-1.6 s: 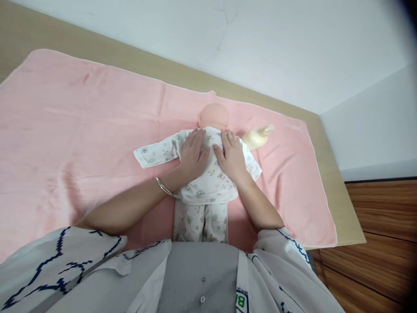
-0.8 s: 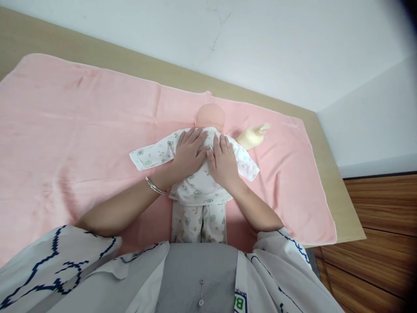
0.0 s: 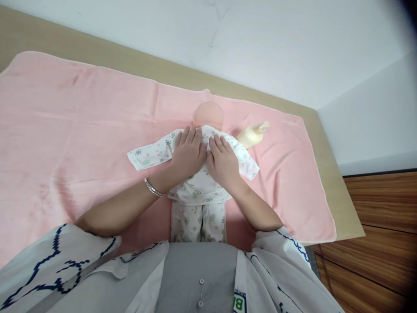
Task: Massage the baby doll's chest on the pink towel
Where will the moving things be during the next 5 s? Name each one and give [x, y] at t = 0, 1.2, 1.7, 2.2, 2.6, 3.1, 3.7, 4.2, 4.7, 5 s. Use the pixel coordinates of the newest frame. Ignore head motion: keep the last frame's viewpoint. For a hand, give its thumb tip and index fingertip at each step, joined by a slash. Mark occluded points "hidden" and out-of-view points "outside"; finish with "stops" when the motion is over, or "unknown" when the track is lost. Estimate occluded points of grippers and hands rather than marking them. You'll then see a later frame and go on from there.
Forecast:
left hand: [203, 145]/[200, 130] [203, 146]/[198, 130] [202, 143]/[197, 129] [201, 142]/[196, 130] [206, 150]/[202, 136] [204, 146]/[204, 130] [205, 145]/[204, 130] [205, 145]/[205, 130] [205, 147]/[205, 133] [207, 152]/[209, 139]
right hand: [209, 151]/[210, 138] [210, 154]/[211, 140] [207, 155]/[209, 141] [209, 151]/[212, 136] [212, 143]/[214, 132] [212, 145]/[213, 134] [212, 144]/[214, 133] stops

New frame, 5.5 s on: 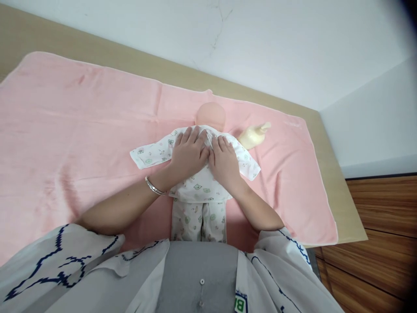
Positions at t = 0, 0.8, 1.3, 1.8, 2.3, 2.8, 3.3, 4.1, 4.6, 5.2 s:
left hand: [207, 148]/[206, 132] [206, 148]/[206, 131] [205, 142]/[198, 126] [203, 146]/[205, 137] stops

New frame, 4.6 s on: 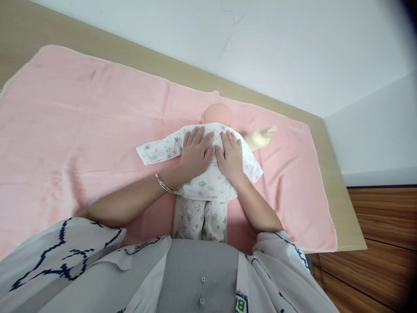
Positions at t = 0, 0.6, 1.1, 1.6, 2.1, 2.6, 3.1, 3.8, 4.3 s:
right hand: [217, 146]/[220, 133] [217, 146]/[220, 133] [217, 146]/[221, 132] [215, 152]/[218, 139] [217, 154]/[215, 141] [213, 158]/[213, 145] [219, 149]/[219, 138] [218, 150]/[216, 140] [215, 148]/[218, 134]

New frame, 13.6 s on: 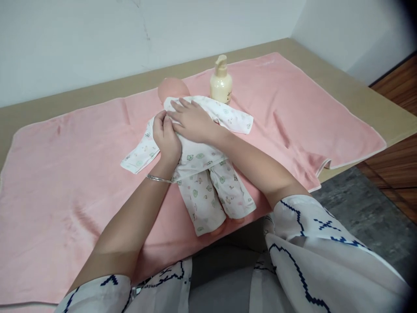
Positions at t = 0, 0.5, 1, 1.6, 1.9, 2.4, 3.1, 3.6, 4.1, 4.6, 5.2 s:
left hand: [167, 119]/[170, 113] [181, 122]/[173, 109] [185, 124]/[183, 112] [184, 120]/[184, 110] [188, 123]/[187, 113] [182, 119]/[179, 110] [181, 120]/[176, 108] [181, 120]/[176, 109] [179, 121]/[175, 117] [181, 123]/[183, 120] [181, 125]/[186, 124]
right hand: [175, 123]/[171, 112] [183, 115]/[186, 103] [188, 113]/[189, 102] [185, 117]/[182, 109] [188, 112]/[184, 120] [188, 116]/[188, 121] [187, 118]/[188, 122] [186, 115]/[184, 104] [190, 122]/[185, 113] [188, 118]/[186, 108] [187, 117]/[184, 106]

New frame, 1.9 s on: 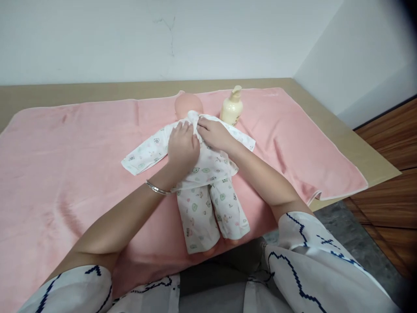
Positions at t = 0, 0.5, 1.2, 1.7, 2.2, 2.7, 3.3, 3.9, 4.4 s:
left hand: [198, 136]/[198, 126] [192, 131]/[190, 122] [191, 131]/[188, 120] [191, 132]/[188, 120] [189, 132]/[186, 127] [191, 134]/[192, 131] [190, 136]/[194, 136] [191, 136]/[193, 136] [190, 132]/[186, 120]
right hand: [199, 126]/[194, 132] [199, 130]/[197, 134] [198, 131]/[197, 135] [197, 128]/[195, 117] [199, 135]/[196, 126] [198, 131]/[197, 121] stops

